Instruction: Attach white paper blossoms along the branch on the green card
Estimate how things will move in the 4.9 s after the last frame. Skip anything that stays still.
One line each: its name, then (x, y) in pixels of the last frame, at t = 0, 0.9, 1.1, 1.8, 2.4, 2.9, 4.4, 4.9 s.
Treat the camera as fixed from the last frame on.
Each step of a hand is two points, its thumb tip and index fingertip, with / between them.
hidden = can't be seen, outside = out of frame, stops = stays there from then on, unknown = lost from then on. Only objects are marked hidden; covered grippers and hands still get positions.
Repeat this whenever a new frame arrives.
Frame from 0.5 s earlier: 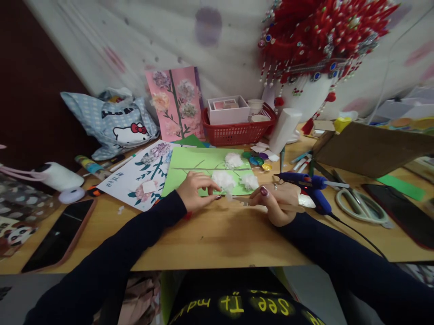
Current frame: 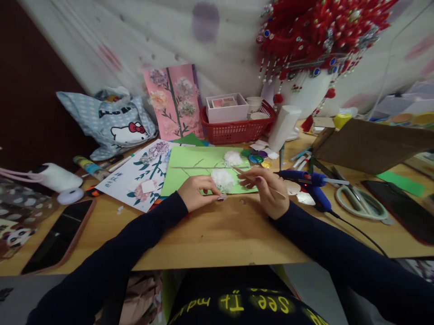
wooden sculpting stick: (256, 183) (256, 174) (254, 175) (260, 180) (252, 181) (249, 179) (247, 189) (242, 190)
small white tissue paper scrap: (223, 197) (227, 215) stops
left hand: (222, 197)/(220, 200) (218, 185)/(219, 179) (227, 184)/(227, 176) (205, 168)/(199, 169) (206, 175)/(200, 174) (206, 175)/(199, 174) (221, 183)/(222, 182) (222, 182)/(222, 182)
right hand: (257, 176)/(244, 180) (243, 177)/(250, 181) (239, 179)/(247, 182) (270, 169)/(243, 174) (252, 167)/(238, 181) (252, 170)/(241, 183) (255, 179)/(243, 192) (246, 179)/(241, 193)

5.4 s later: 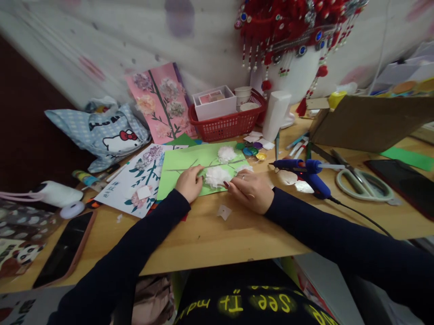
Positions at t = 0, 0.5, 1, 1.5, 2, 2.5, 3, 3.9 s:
wooden sculpting stick: (231, 187) (229, 187) (230, 187) (232, 188) (239, 183) (238, 193) (236, 185) (230, 165)
right hand: (228, 184)/(235, 195) (224, 186)/(232, 196) (220, 198)/(226, 198) (233, 185)/(232, 194) (226, 179)/(236, 191) (221, 185)/(239, 198) (217, 183)/(226, 188) (213, 165)/(226, 178)

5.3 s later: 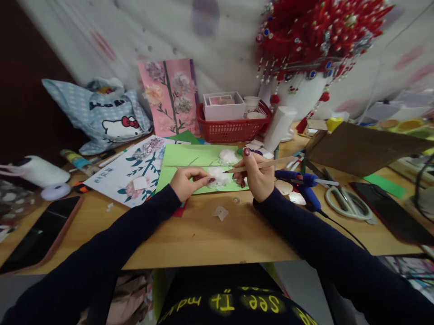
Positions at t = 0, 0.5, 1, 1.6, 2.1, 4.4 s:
wooden sculpting stick: (261, 165) (290, 177) (316, 188) (265, 199) (257, 197) hidden
blue hot glue gun: (301, 182) (301, 182) (301, 178) (245, 182) (241, 181) (297, 181)
left hand: (214, 178)/(211, 181) (213, 197)/(216, 199) (212, 195)/(214, 196) (208, 193)/(211, 194) (209, 194)/(211, 194) (206, 189)/(208, 179)

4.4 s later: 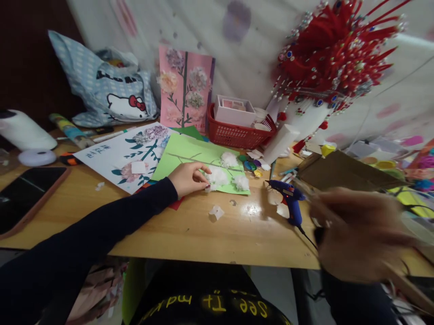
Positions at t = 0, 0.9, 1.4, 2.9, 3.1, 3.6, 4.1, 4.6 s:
green card with branch and white blossoms: (203, 162) (203, 162) (203, 162) (203, 162) (203, 162) (202, 166) (199, 166) (200, 176)
wooden sculpting stick: hidden (244, 194) (236, 185) (259, 170) (260, 174) (260, 200) (241, 214) (221, 232)
left hand: (207, 187)/(210, 177) (211, 181)/(213, 171) (195, 176)/(200, 175) (200, 189)/(202, 175) (192, 185)/(201, 179) (186, 176)/(190, 180) (170, 162)/(173, 166) (167, 157)/(171, 159)

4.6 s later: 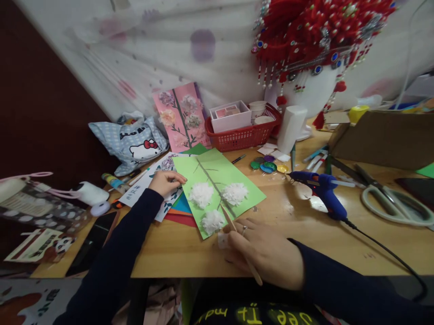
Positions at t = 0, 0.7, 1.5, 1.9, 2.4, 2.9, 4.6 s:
green card with branch and white blossoms: (215, 190) (223, 197) (228, 203) stops
wooden sculpting stick: (241, 244) (274, 212) (250, 183) (249, 183) (248, 183) (250, 182) hidden
left hand: (180, 182)/(184, 183) (194, 195)/(193, 185) (216, 227)/(223, 208) (217, 213)/(218, 215) (206, 212)/(221, 221) (212, 216)/(213, 217) (210, 216)/(213, 213)
right hand: (229, 248)/(233, 248) (270, 215)/(266, 221) (248, 190)/(246, 193) (248, 191)/(244, 193) (246, 193)/(243, 194) (242, 189)/(244, 190) unknown

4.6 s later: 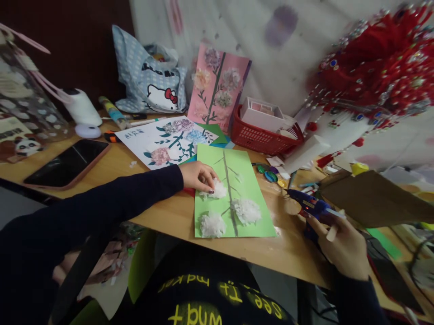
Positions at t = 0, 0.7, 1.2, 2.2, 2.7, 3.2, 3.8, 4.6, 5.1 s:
wooden sculpting stick: hidden hidden (255, 224) (257, 224) (256, 224) (259, 224) (280, 199) (342, 220) (342, 228)
blue hot glue gun: hidden (262, 212) (239, 207) (241, 206) (239, 207) (241, 207) (259, 198) (322, 206) (320, 215)

